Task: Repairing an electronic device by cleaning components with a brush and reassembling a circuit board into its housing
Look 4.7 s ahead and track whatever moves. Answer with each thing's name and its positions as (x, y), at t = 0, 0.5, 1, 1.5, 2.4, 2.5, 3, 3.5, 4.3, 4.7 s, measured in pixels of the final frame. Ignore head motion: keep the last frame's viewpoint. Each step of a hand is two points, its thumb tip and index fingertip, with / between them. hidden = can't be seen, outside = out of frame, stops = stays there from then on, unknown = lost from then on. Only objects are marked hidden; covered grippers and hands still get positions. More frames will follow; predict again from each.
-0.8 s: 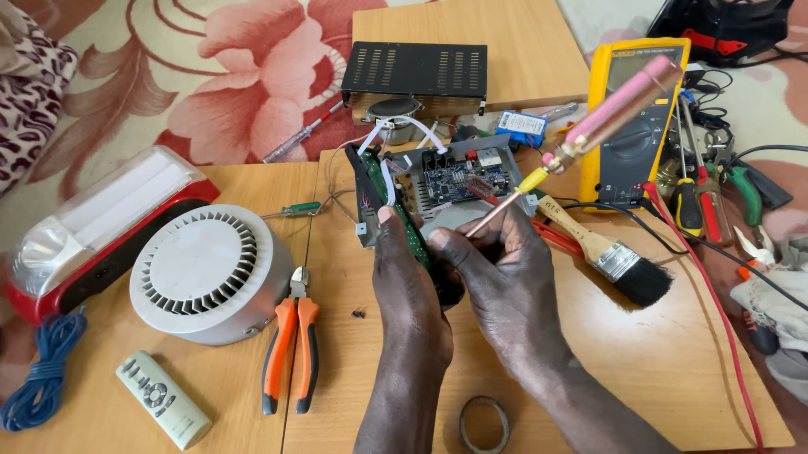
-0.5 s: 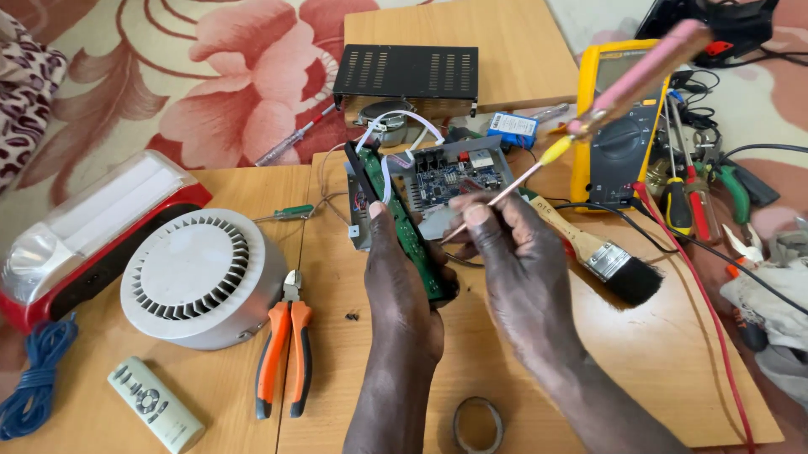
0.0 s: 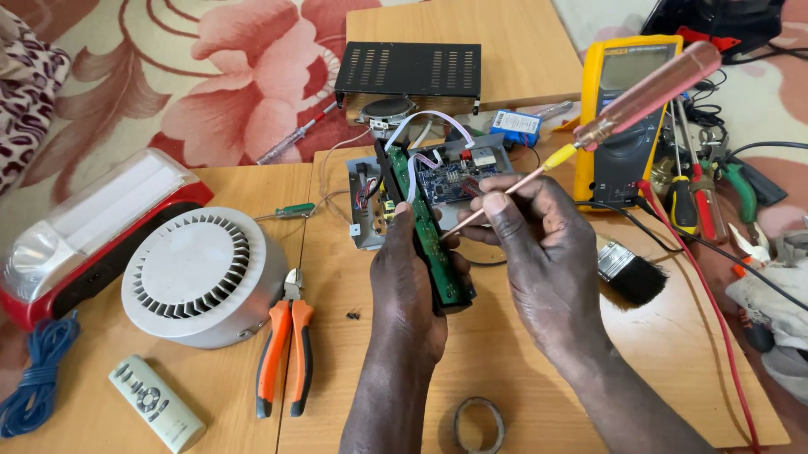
long pink-handled screwdriver: (585, 137) (586, 139) (611, 121) (602, 129) (596, 150) (602, 152) (571, 148) (552, 144) (564, 131) (586, 126)
black front panel with green circuit board: (425, 230) (424, 228) (454, 230) (455, 229) (450, 232) (453, 233) (446, 235) (449, 238) (454, 238) (458, 237)
left hand: (400, 206)/(436, 217) (397, 205)/(443, 222) (460, 227)/(465, 225) (459, 228)/(470, 225) (458, 240)/(463, 227) (462, 244)/(466, 230) (461, 242)/(466, 232) (468, 230)/(470, 219) (475, 232)/(476, 221) (459, 237)/(472, 236)
right hand: (494, 197)/(483, 190) (506, 196)/(502, 167) (528, 173)/(527, 148) (526, 177)/(511, 177) (501, 196)/(495, 174) (496, 195)/(507, 193) (480, 197)/(482, 196) (462, 204)/(471, 204) (482, 194)/(473, 195) (506, 189)/(500, 161)

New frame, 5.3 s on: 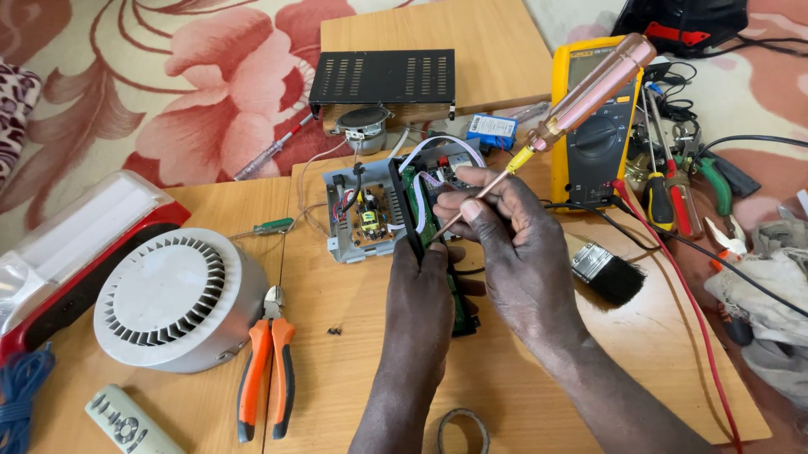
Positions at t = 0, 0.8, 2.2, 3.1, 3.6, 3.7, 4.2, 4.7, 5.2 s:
long pink-handled screwdriver: (539, 141) (542, 151) (536, 152) (507, 144) (490, 160) (488, 163) (460, 183) (582, 133) (536, 154)
black front panel with green circuit board: (434, 246) (436, 247) (435, 247) (436, 250) (453, 303) (437, 292) (376, 206) (381, 208) (389, 211)
left hand: (435, 246)/(448, 240) (435, 248)/(447, 243) (434, 248)/(445, 235) (416, 233)/(461, 236) (447, 257)/(489, 278) (400, 231)/(466, 244) (355, 210)/(395, 209) (358, 214)/(386, 204) (374, 205)/(414, 207)
right hand: (468, 202)/(456, 176) (460, 208)/(456, 179) (449, 211)/(457, 206) (502, 192)/(483, 183) (504, 190)/(497, 211) (502, 193)/(488, 210) (463, 226)/(461, 238) (513, 197)/(500, 185) (471, 217)/(451, 192)

